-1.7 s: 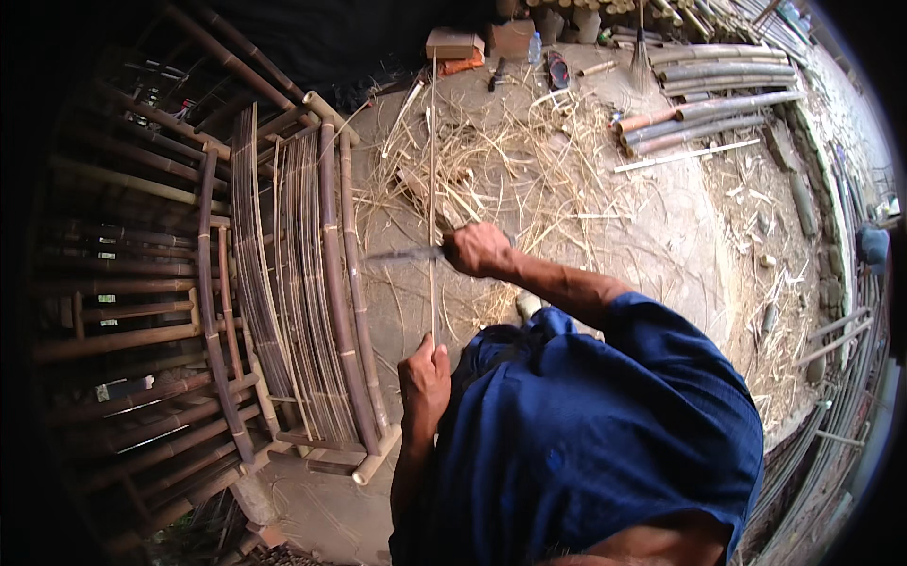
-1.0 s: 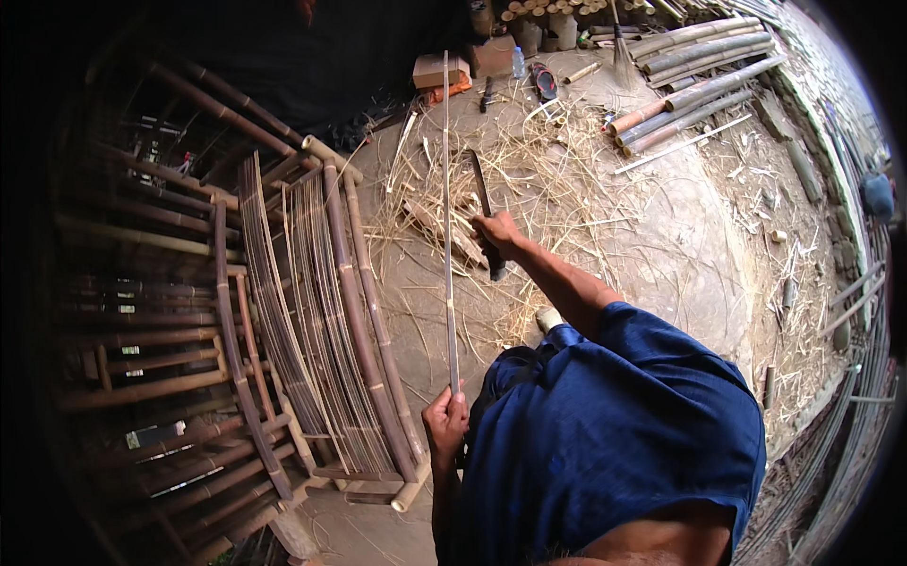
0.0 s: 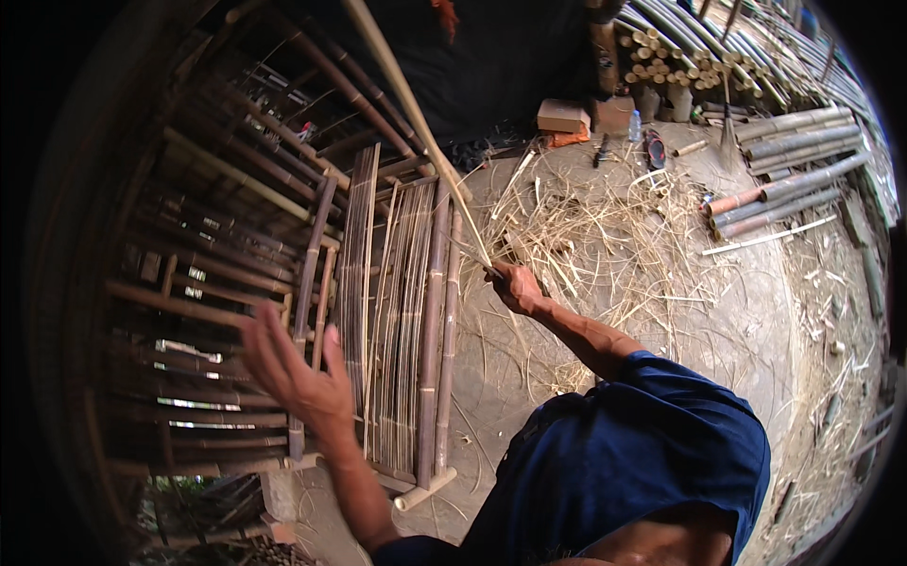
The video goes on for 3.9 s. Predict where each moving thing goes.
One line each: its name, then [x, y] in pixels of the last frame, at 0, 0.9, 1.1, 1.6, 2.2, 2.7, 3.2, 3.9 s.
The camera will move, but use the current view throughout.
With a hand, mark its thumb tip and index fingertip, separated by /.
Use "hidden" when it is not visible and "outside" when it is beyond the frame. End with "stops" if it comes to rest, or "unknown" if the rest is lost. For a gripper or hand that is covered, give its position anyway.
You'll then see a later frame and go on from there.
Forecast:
machete with black handle: [558, 239] [540, 270] [517, 286] [504, 287] [583, 169] [612, 230] [495, 279] [389, 336]
long thin bamboo strip: [451, 184] [474, 297] [480, 300] [489, 299] [517, 275] [539, 283] [505, 322] [439, 416]
left hand: [335, 327]/[280, 302] [492, 358]/[483, 337] [504, 357]/[495, 337] [503, 373]/[493, 355] [496, 431]/[489, 413] [520, 423]/[510, 412] [487, 410]/[472, 397] [346, 425]/[354, 416]
right hand: [499, 278]/[493, 275] [553, 281]/[559, 283] [529, 283]/[536, 280] [525, 266]/[535, 268] [590, 176]/[598, 187] [592, 230]/[592, 238] [482, 295]/[482, 303] [393, 330]/[401, 339]

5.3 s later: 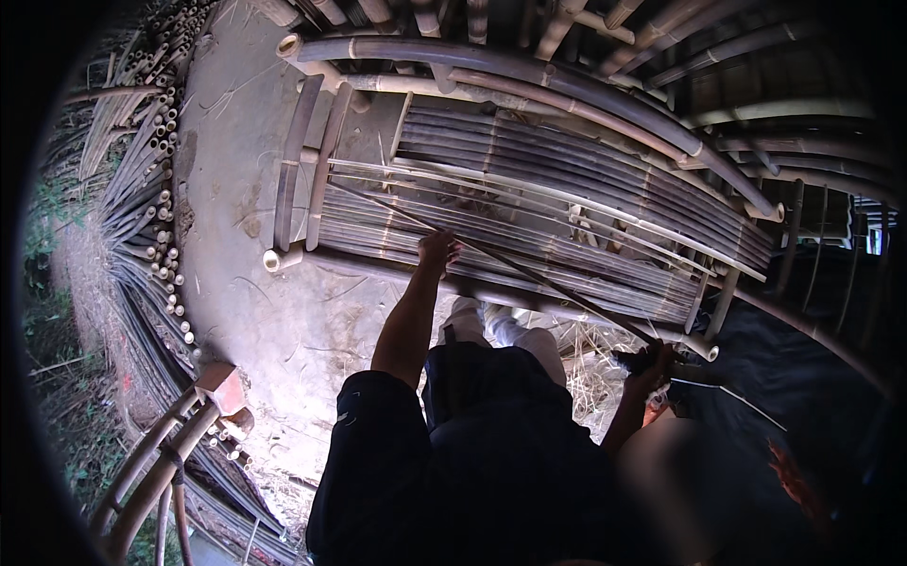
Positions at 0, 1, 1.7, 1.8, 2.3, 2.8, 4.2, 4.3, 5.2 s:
machete with black handle: [669, 372] [638, 261] [606, 269] [604, 286] [628, 301] stops
long thin bamboo strip: [496, 258] [537, 239] [526, 229] [526, 229] [526, 229] [522, 231] [468, 225] [469, 227] [571, 223]
left hand: [450, 232]/[446, 233] [593, 223]/[583, 217] [581, 214]/[573, 193] [568, 209]/[559, 189] [538, 195]/[529, 186] [530, 198]/[523, 194] [385, 175]/[377, 174] [385, 176]/[377, 175] [590, 206]/[583, 202]
right hand: [669, 347]/[663, 343] [661, 243]/[652, 249] [651, 251]/[645, 259] [643, 261]/[643, 273] [614, 228]/[626, 217] [589, 220]/[598, 217] [570, 230]/[583, 231] [570, 229]/[584, 230] [605, 213]/[612, 218]

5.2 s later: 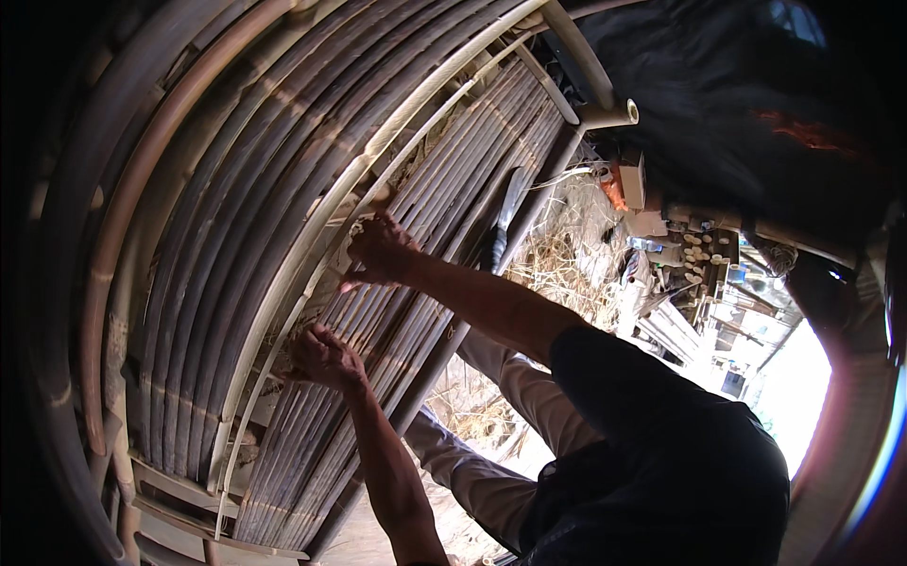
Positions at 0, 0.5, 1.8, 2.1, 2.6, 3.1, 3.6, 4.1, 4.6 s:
machete with black handle: [506, 219] [506, 219] [506, 219] [506, 219] [506, 219] [506, 219] [506, 219] [499, 226] [519, 244]
long thin bamboo strip: [344, 290] [393, 205] [407, 197] [419, 187] [490, 138] hidden hidden hidden hidden
left hand: [322, 325]/[310, 328] [330, 318]/[316, 323] [306, 327]/[331, 303] [342, 305]/[330, 308] [358, 278]/[341, 281] [476, 302]/[465, 303] [453, 420]/[434, 417] [425, 259]/[394, 227] [449, 238]/[431, 205]
right hand: [346, 294]/[360, 258] [484, 115]/[492, 95] [445, 153]/[452, 147] [451, 147]/[456, 141] [553, 202]/[558, 181] [602, 341]/[598, 339] [610, 366]/[608, 366] [515, 251]/[532, 241] [564, 266]/[561, 254]

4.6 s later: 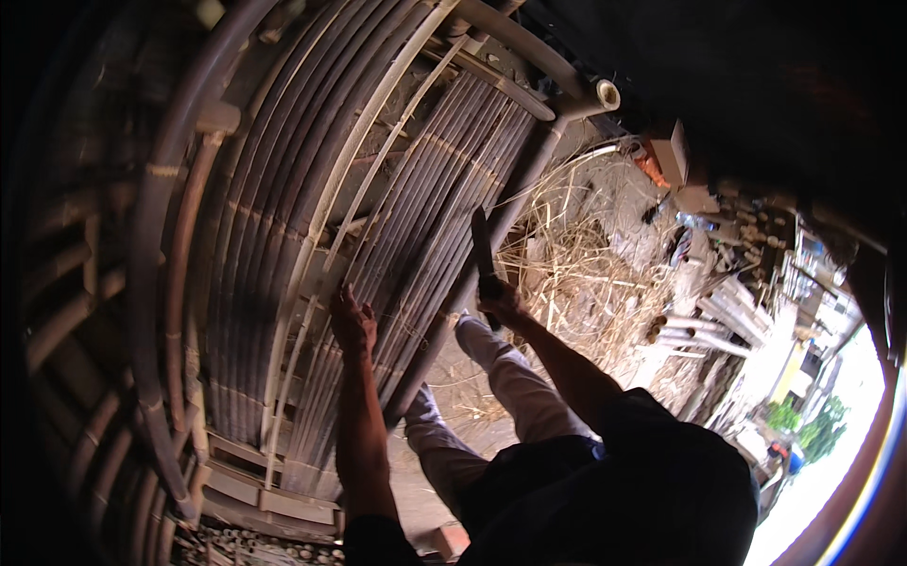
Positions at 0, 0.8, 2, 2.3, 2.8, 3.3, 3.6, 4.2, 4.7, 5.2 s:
machete with black handle: [485, 265] [550, 345] [690, 181] [737, 153] [585, 276] [580, 294] [583, 267] [547, 325] [553, 338] [548, 350]
long thin bamboo strip: [360, 304] [427, 261] [702, 537] outside [754, 551] [715, 560] outside [374, 485] [403, 492] [387, 482]
left hand: [364, 302]/[345, 283] [397, 313]/[394, 322] [810, 540]/[785, 524] outside unknown
right hand: [479, 306]/[484, 291] [564, 375]/[577, 368] [851, 441]/[843, 410] [884, 315]/[869, 315] [667, 367]/[658, 375] [656, 392]/[654, 397] [663, 388]/[657, 395] [557, 390]/[557, 395] [538, 407]/[545, 410] [527, 421]/[536, 418]

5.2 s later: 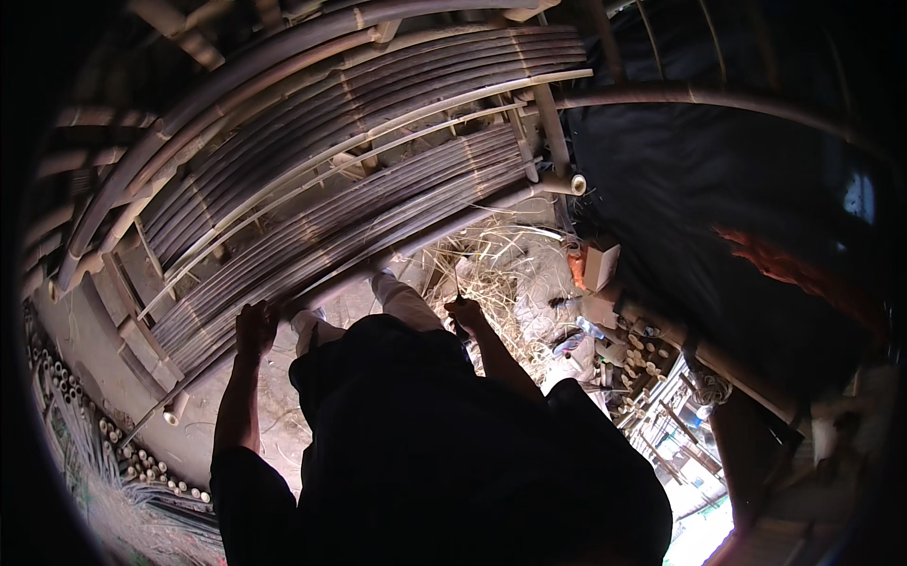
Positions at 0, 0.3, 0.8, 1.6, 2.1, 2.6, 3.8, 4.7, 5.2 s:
machete with black handle: [459, 300] [459, 303] [440, 285] [475, 282] [532, 298] [641, 392] [648, 359] [648, 326] [643, 409]
long thin bamboo strip: [326, 280] [322, 281] [337, 230] hidden hidden hidden hidden hidden hidden
long thin bamboo strip: hidden hidden hidden [398, 164] [458, 237] [643, 337] [619, 433] [602, 424] [729, 425]
left hand: [278, 307]/[266, 311] [280, 306]/[271, 306] [296, 245]/[286, 232] [379, 178]/[366, 182] [433, 254]/[415, 254] [655, 342]/[634, 335] [602, 463]/[606, 423] [559, 476]/[560, 437] [703, 457]/[694, 427]
right hand: [444, 304]/[448, 310] [443, 308]/[449, 313] [433, 303]/[443, 300] [468, 295]/[475, 299] [515, 297]/[510, 301] [630, 389]/[621, 385] [642, 375]/[634, 370] [636, 346]/[629, 344] [640, 410]/[634, 405]

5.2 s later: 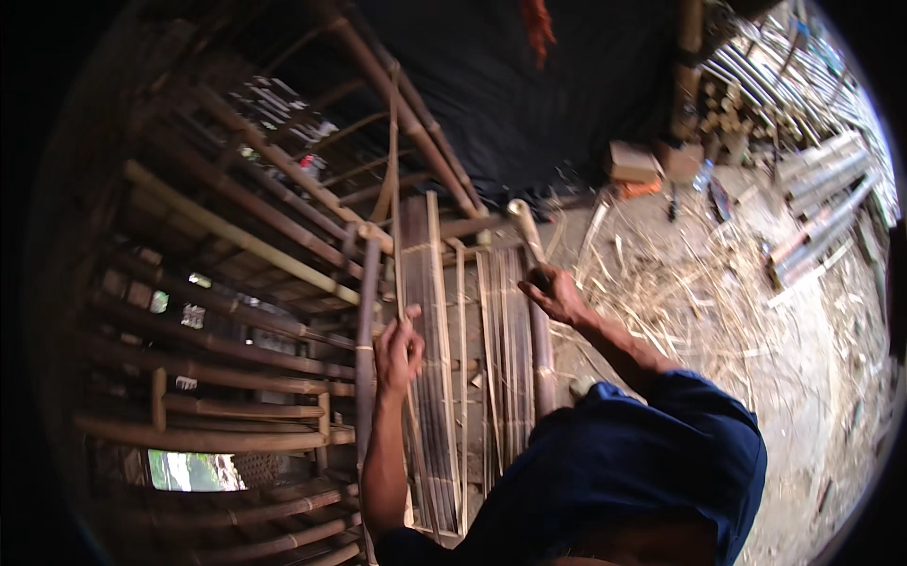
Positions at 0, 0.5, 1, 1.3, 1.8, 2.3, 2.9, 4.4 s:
machete with black handle: [537, 276] [411, 271] [518, 224] [517, 229] [605, 245] [617, 311] [562, 335] [546, 307]
long thin bamboo strip: [397, 297] [225, 229] [340, 236] [445, 296] [543, 335] [557, 344] [561, 347] [536, 347]
left hand: [402, 323]/[415, 314] [225, 219]/[246, 188] unknown
right hand: [520, 288]/[531, 286] [392, 296]/[411, 276] [512, 251]/[522, 243] [525, 248]/[526, 236] [602, 264]/[610, 266] [621, 323]/[626, 326] [578, 344]/[583, 342] [559, 318]/[563, 321]

